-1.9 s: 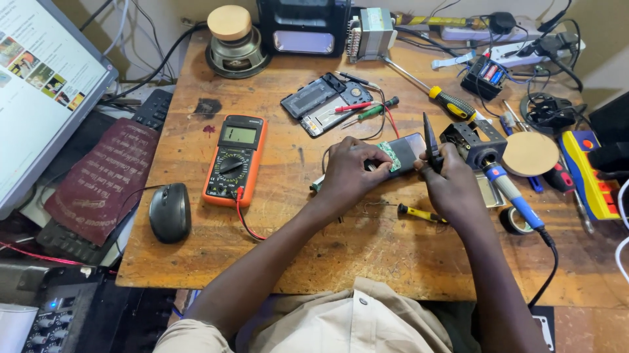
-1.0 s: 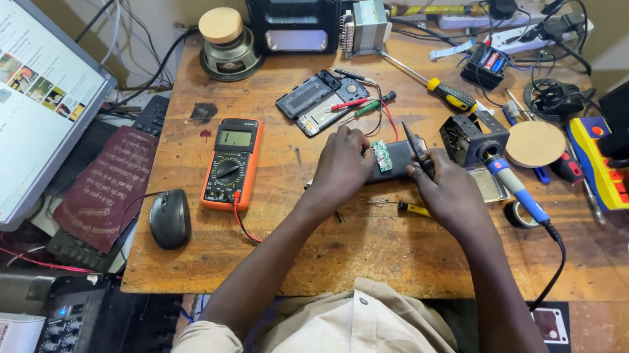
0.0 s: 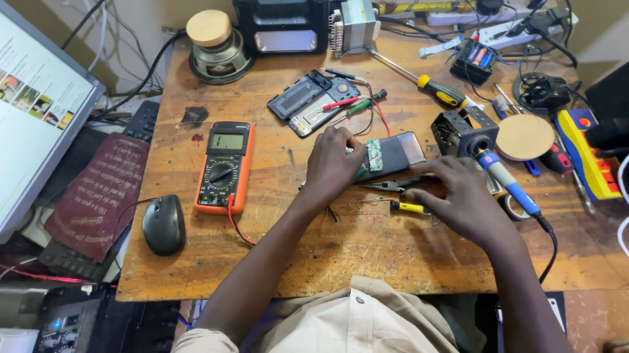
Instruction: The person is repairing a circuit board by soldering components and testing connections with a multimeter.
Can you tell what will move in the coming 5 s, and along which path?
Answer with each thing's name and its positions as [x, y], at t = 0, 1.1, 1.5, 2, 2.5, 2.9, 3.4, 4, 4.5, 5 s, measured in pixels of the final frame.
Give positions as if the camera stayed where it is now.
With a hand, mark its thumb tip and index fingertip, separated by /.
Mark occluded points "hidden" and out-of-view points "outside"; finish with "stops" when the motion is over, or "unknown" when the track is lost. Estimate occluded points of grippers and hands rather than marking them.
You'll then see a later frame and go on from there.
black needle-nose pliers: [398, 185] [401, 189] [401, 189] [401, 189] [401, 189] [401, 189] [401, 189] [401, 189] [405, 188] [415, 193]
blue soldering iron: [506, 181] [555, 180] [537, 200] [430, 189] [426, 192] [438, 190] [505, 206] [512, 178] [504, 184] [504, 184]
dark green device casing: hidden [352, 179] [342, 189] stops
right hand: [407, 196]/[412, 175] [552, 171]/[545, 163] [521, 185]/[540, 183] [418, 180]/[426, 177] [413, 182]/[421, 179] [425, 181]/[433, 175] [494, 190]/[501, 189] [499, 164]/[512, 167] [413, 202]/[412, 179] [417, 201]/[423, 183]

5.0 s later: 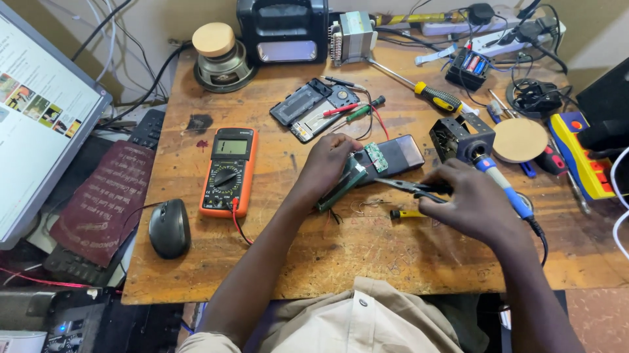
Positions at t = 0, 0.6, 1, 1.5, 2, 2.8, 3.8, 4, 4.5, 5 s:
black needle-nose pliers: [415, 189] [392, 145] [369, 145] [365, 143] [369, 141] [365, 144] [362, 142] stops
right hand: [417, 201]/[422, 184] [401, 166]/[397, 145] [392, 172]/[384, 135] [390, 170]/[378, 142] [390, 165]/[381, 141] [391, 169]/[380, 136] [386, 167]/[376, 137] [385, 167]/[375, 139] [381, 164]/[379, 147] [379, 161]/[382, 150]

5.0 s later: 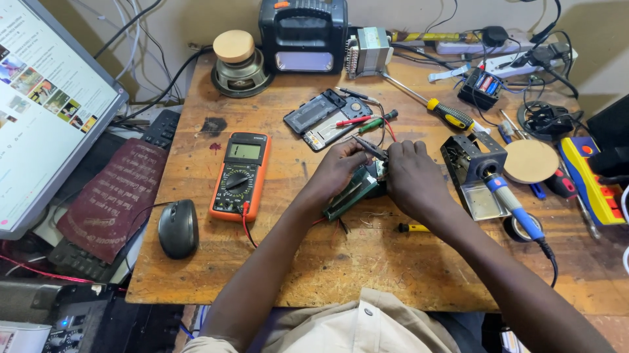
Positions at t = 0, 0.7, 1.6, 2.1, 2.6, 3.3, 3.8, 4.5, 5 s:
black needle-nose pliers: [379, 154] [404, 155] [379, 154] [379, 154] [379, 154] [378, 153] [424, 138] [401, 134] [408, 138]
left hand: [372, 154]/[378, 154] [373, 159]/[376, 157] [373, 157]/[378, 155] [372, 161]/[377, 158] [370, 160]/[376, 156] [372, 158]/[377, 156] [372, 155]/[374, 157] [373, 163]/[376, 159] [375, 173]/[375, 165]
right hand: [393, 173]/[396, 163] [405, 171]/[405, 162] [398, 175]/[390, 150] [398, 172]/[392, 156] [396, 170]/[391, 157] [394, 170]/[392, 160] [424, 151]/[435, 141] [389, 179]/[380, 160] [416, 178]/[409, 149]

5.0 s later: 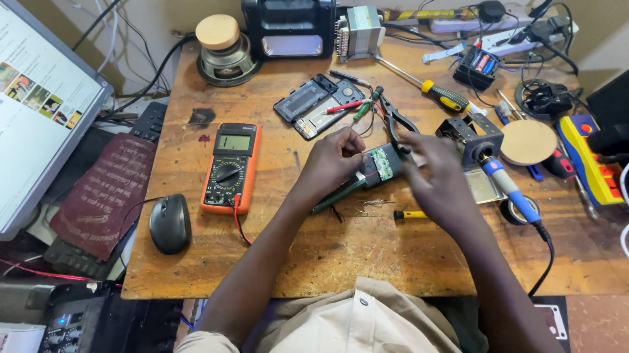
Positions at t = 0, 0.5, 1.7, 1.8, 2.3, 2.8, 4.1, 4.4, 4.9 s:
blue soldering iron: [509, 188] [509, 188] [509, 188] [509, 188] [509, 188] [520, 187] [545, 220] [443, 206] [432, 206]
dark green device casing: [340, 193] [342, 194] [360, 185] stops
left hand: [365, 160]/[365, 152] [369, 162]/[365, 153] [374, 154]/[366, 159] [374, 155]/[366, 159] [373, 155]/[365, 163] [381, 155]/[371, 163] [372, 159]/[367, 168] stops
right hand: [407, 164]/[399, 134] [420, 199]/[424, 177] [382, 173]/[395, 163] [383, 173]/[394, 163] [426, 182]/[435, 166] [510, 172]/[499, 174] [532, 208]/[548, 210] [427, 197]/[442, 192] [419, 198]/[431, 191]

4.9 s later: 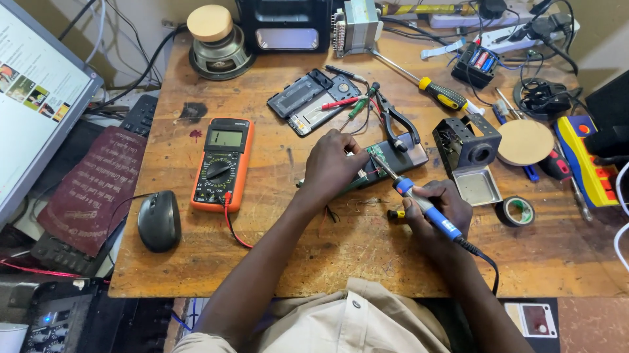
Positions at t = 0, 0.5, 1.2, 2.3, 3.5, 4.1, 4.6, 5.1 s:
black needle-nose pliers: [395, 122] [395, 122] [395, 122] [396, 121] [386, 154] [379, 153] [377, 159] [360, 139]
blue soldering iron: [425, 206] [425, 204] [428, 205] [438, 146] [424, 174] [418, 174] [408, 173] [403, 161]
dark green device casing: [355, 182] [354, 183] [355, 182] [354, 184] [338, 190] [340, 190] [343, 189] [353, 184]
right hand: [411, 198]/[423, 191] [410, 197]/[419, 194] [412, 196]/[422, 193] [410, 143]/[426, 126] [387, 189]/[416, 160] [384, 189]/[410, 158] [377, 190]/[399, 158] [379, 168]/[391, 148]

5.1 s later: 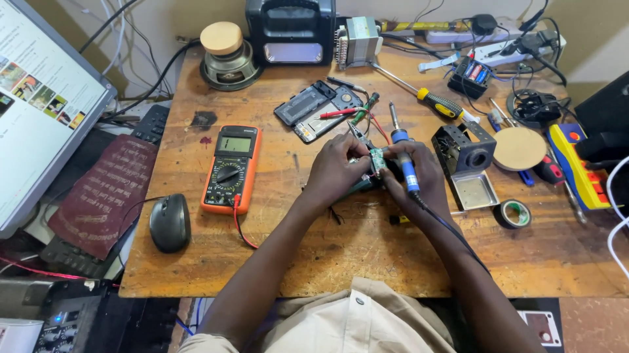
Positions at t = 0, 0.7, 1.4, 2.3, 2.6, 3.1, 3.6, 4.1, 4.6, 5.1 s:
blue soldering iron: [405, 162] [411, 156] [404, 168] [447, 194] [441, 193] [444, 193] stops
right hand: [382, 170]/[393, 151] [391, 162]/[397, 145] [374, 186]/[394, 156] [437, 190]/[427, 180] [430, 190]/[419, 184] [434, 188]/[423, 182] stops

